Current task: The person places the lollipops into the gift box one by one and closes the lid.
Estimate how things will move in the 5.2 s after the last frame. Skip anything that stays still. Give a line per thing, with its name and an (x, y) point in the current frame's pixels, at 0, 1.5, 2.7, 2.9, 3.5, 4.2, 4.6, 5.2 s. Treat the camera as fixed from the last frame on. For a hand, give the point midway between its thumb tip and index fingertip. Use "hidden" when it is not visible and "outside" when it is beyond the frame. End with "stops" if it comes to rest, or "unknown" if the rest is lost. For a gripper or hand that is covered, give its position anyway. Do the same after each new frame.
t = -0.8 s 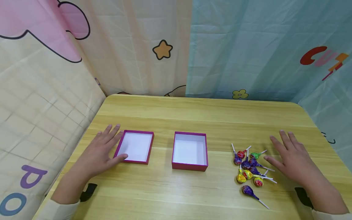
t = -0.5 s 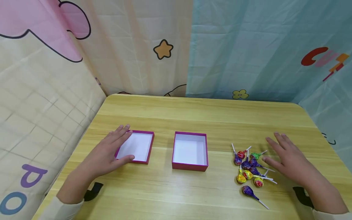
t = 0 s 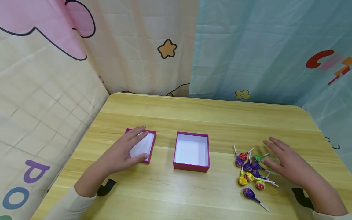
left hand: (146, 146) (175, 148) (179, 148) stops
right hand: (263, 152) (259, 154) (257, 154) (257, 154) (257, 157) (256, 160) (256, 160) (255, 157)

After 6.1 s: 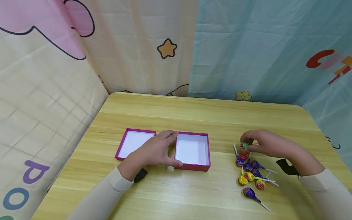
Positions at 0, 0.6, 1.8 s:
green lollipop: (244, 145) (232, 145) (208, 139)
right hand: (242, 148) (230, 149) (207, 143)

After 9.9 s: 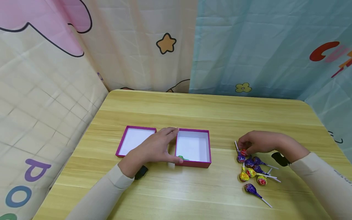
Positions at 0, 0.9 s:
red lollipop: (244, 153) (241, 145)
right hand: (243, 155) (242, 146)

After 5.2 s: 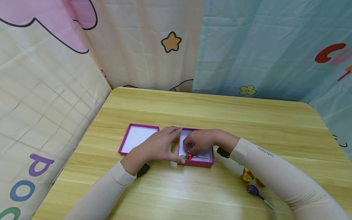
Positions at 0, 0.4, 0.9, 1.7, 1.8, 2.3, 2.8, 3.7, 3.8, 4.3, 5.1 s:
right hand: (188, 154) (190, 155) (190, 153) (204, 144) (207, 142) (222, 145) (233, 150) (237, 158) (237, 159) (238, 162) (240, 163)

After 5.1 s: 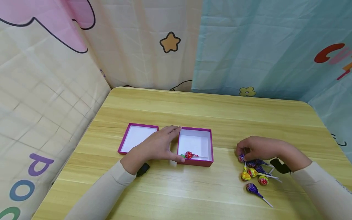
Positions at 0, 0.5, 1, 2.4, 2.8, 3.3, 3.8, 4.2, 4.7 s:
purple lollipop: (242, 158) (238, 151) (233, 145) (205, 136) (198, 137) (192, 140) (188, 143) (186, 145) (185, 147)
right hand: (240, 160) (237, 152) (232, 146) (204, 137) (196, 139) (190, 141) (187, 144) (185, 147) (184, 148)

